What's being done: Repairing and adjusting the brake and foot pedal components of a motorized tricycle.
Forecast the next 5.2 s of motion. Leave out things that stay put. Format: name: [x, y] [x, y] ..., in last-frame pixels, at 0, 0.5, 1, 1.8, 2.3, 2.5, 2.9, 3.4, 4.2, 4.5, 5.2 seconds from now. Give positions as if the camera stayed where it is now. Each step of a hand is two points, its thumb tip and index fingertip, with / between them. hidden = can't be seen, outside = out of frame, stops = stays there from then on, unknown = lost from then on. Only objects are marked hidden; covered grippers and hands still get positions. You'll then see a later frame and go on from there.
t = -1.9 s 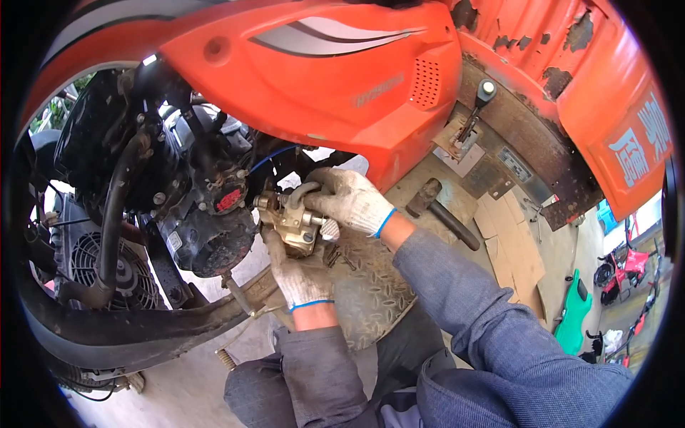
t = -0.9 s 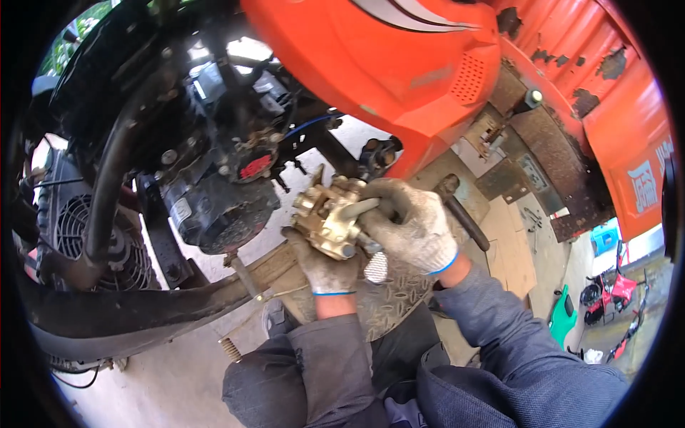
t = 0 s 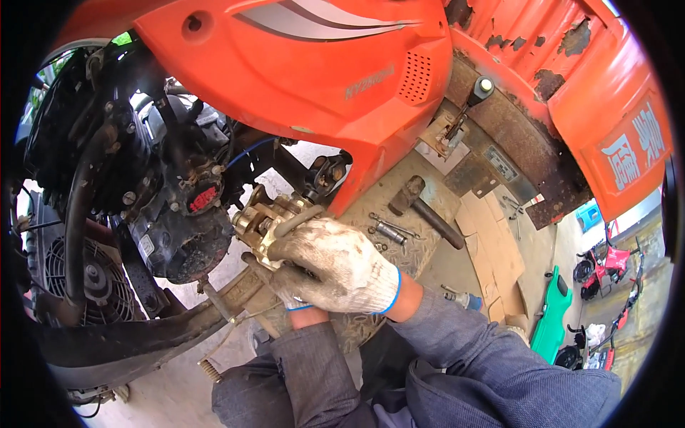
brass-colored gearbox with rocker foot pedal and hose: [272, 223] [284, 232] [289, 230] [294, 220] [292, 219] [294, 220] [294, 219] [299, 213] [281, 215] [280, 213] [272, 217]
short sledgehammer with dark handle: [420, 205] [417, 203] [421, 227] [378, 206] [372, 219] [364, 199] [377, 263] [427, 223] [429, 210] stops
left hand: [239, 259]/[272, 208] [250, 248]/[263, 220] [250, 249]/[267, 214] [273, 230]/[279, 208] [262, 228]/[279, 197] [260, 230]/[277, 200] [283, 225]/[279, 206] [267, 222]/[279, 196] [247, 232]/[275, 194] [242, 236]/[264, 193] [253, 224]/[267, 200]
right hand: [288, 269]/[279, 246] [429, 220]/[435, 202] [420, 246]/[422, 223] [395, 231]/[386, 191] [394, 240]/[391, 209] [388, 215]/[384, 190] [401, 250]/[385, 221] [440, 241]/[438, 220] [325, 206]/[327, 188] [317, 213]/[310, 200] [308, 260]/[303, 183]

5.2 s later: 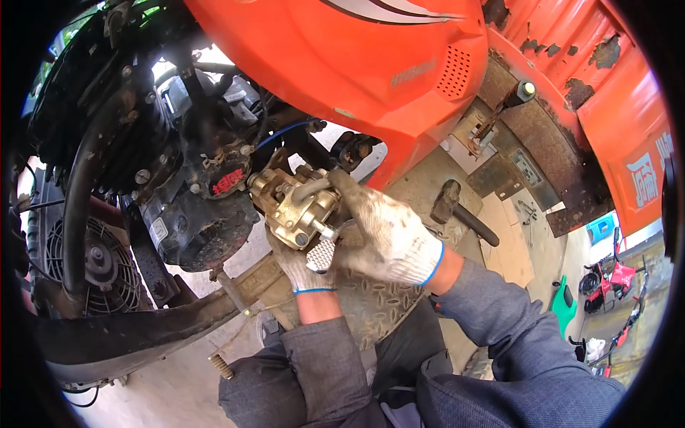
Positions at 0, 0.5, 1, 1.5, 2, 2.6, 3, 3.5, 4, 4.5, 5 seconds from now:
brass-colored gearbox with rocker foot pedal and hose: [298, 205] [301, 197] [299, 190] [302, 194] [307, 204] [310, 200] [309, 194] [302, 192] [301, 191] [299, 203] [296, 200]
left hand: [274, 211]/[290, 186] [265, 208]/[291, 176] [263, 212]/[279, 183] [253, 217]/[280, 182] [258, 225]/[289, 186] [263, 215]/[298, 172] [259, 219]/[290, 181] [290, 216]/[289, 189] [278, 217]/[293, 186] [258, 234]/[287, 187] [253, 227]/[281, 190]
right hand: [335, 253]/[336, 171] [345, 236]/[347, 160] [353, 194]/[350, 150] [362, 201]/[357, 154] [367, 226]/[367, 180] [363, 228]/[368, 181] [366, 197]/[364, 160] [370, 163]/[354, 154] [367, 171]/[352, 165] [359, 205]/[349, 193] [342, 204]/[338, 200]

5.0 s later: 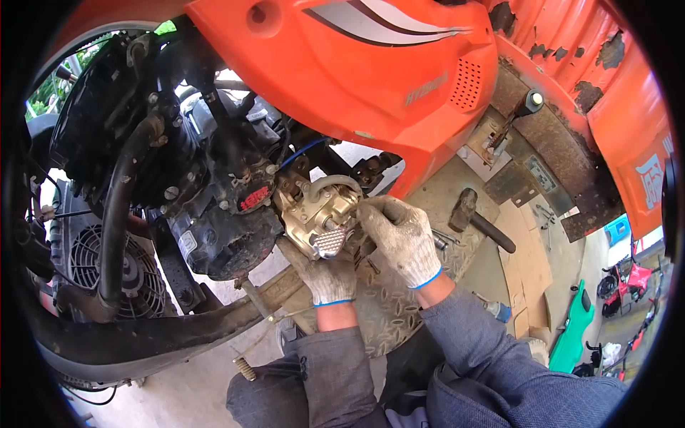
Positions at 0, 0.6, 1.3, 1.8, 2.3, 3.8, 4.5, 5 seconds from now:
brass-colored gearbox with rocker foot pedal and hose: [318, 213] [319, 208] [310, 199] [309, 198] [277, 203] [291, 196] [281, 207] [317, 199]
left hand: [277, 238]/[304, 202] [273, 233]/[310, 195] [266, 240]/[299, 196] [266, 246]/[294, 199] [259, 240]/[277, 218] [287, 222]/[290, 197] [265, 234]/[290, 204] [276, 239]/[304, 192]
right hand: [362, 217]/[358, 213] [367, 209]/[364, 209] [342, 207]/[342, 199] [358, 223]/[356, 198] [415, 282]/[414, 268] [418, 309]/[414, 293] [422, 290]/[420, 268] [347, 220]/[334, 142]

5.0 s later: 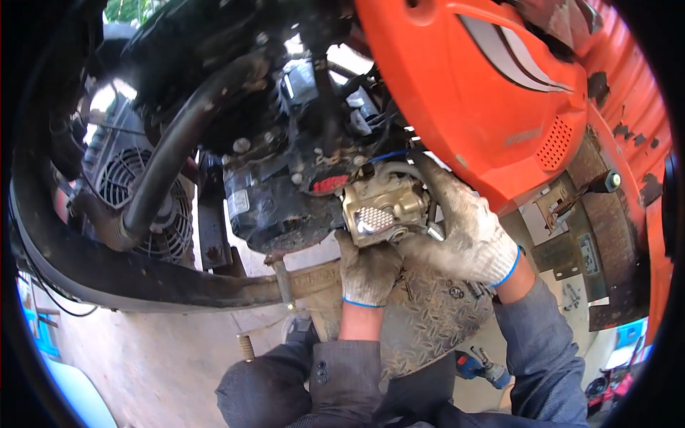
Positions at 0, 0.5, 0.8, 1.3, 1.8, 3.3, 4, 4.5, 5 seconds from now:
brass-colored gearbox with rocker foot pedal and hose: [385, 207] [387, 208] [382, 211] [372, 211] [371, 211] [353, 207] [389, 203] [382, 195] [382, 197]
left hand: [330, 231]/[371, 195] [323, 223]/[378, 189] [319, 230]/[361, 190] [332, 226]/[355, 203] [337, 230]/[358, 201] [319, 210]/[353, 190] [350, 227]/[360, 206] [341, 205]/[362, 190] [333, 205]/[364, 190]
right hand: [410, 238]/[424, 156] [415, 245]/[430, 171] [407, 253]/[427, 180] [401, 253]/[417, 181] [432, 259]/[451, 220] [431, 257]/[430, 243] [390, 262]/[388, 227] [380, 247]/[371, 221] [404, 211]/[416, 206]

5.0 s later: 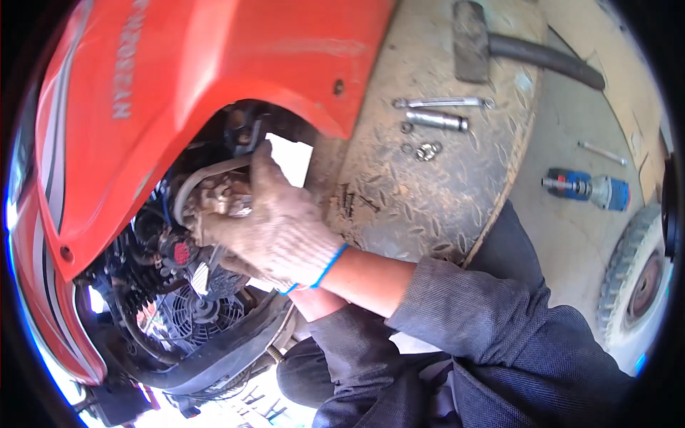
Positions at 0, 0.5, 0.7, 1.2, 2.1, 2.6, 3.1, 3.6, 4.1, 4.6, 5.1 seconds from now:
brass-colored gearbox with rocker foot pedal and hose: [219, 201] [242, 205] [248, 201] [250, 200] [248, 197] [256, 190] [257, 189] [278, 182] [294, 173] [300, 175] [247, 203]
dark drive shaft with universal joint: [246, 125] [246, 125] [253, 126] [275, 123] [258, 129] [239, 140] [246, 145] [252, 131] stops
left hand: [209, 246]/[226, 196] [223, 239]/[228, 200] [228, 238]/[235, 199] [230, 240]/[243, 192] [230, 235]/[236, 192] [241, 226]/[241, 184] [240, 230]/[242, 186] [293, 192]/[283, 176] [302, 188]/[296, 173] [298, 191]/[305, 170] [271, 212]/[274, 189]
right hand: [208, 218]/[263, 150] [250, 143]/[262, 138] [249, 106]/[252, 111] [277, 100]/[265, 94] [275, 87]/[245, 92] [226, 101]/[229, 103] [238, 119]/[233, 106] [258, 85]/[241, 96] [253, 85]/[244, 94] [256, 79]/[241, 92] [263, 133]/[248, 102]

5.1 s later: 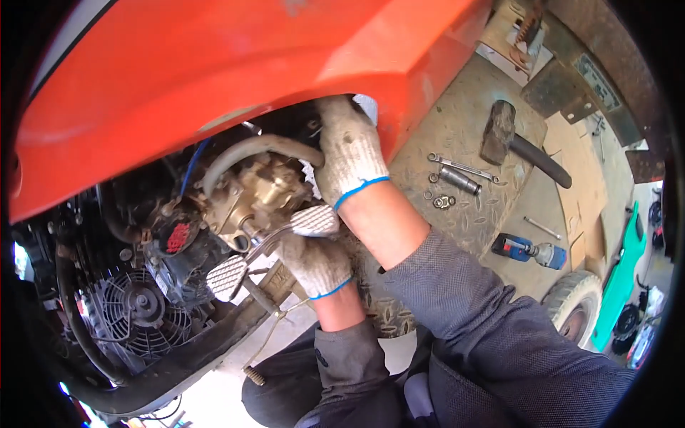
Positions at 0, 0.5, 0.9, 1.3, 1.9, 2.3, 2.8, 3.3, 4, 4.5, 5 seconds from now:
brass-colored gearbox with rocker foot pedal and hose: [255, 198] [231, 200] [228, 195] [234, 192] [233, 189] [228, 193] [250, 197] [275, 194] [291, 173] [284, 178] [284, 176]
dark drive shaft with universal joint: [305, 126] [317, 123] [317, 123] [317, 123] [317, 123] [317, 123] [322, 118] [332, 118] [333, 111] [333, 111] [315, 112]
left hand: [287, 217]/[285, 192] [257, 218]/[265, 195] [247, 257]/[233, 251] [235, 246]/[215, 209] [238, 247]/[202, 222] [249, 242]/[265, 219] [265, 249]/[254, 194] [290, 231]/[269, 192] [279, 197]/[281, 165] [300, 202]/[274, 178] [302, 193]/[279, 172]
right hand: [305, 131]/[303, 93] [293, 209]/[291, 194] [253, 210]/[255, 203] [231, 216]/[235, 185] [231, 222]/[219, 195] [263, 210]/[249, 208] [299, 121]/[286, 131] [308, 168]/[316, 135] [305, 127]/[314, 109] [342, 107]/[316, 105] [333, 61]/[306, 74]

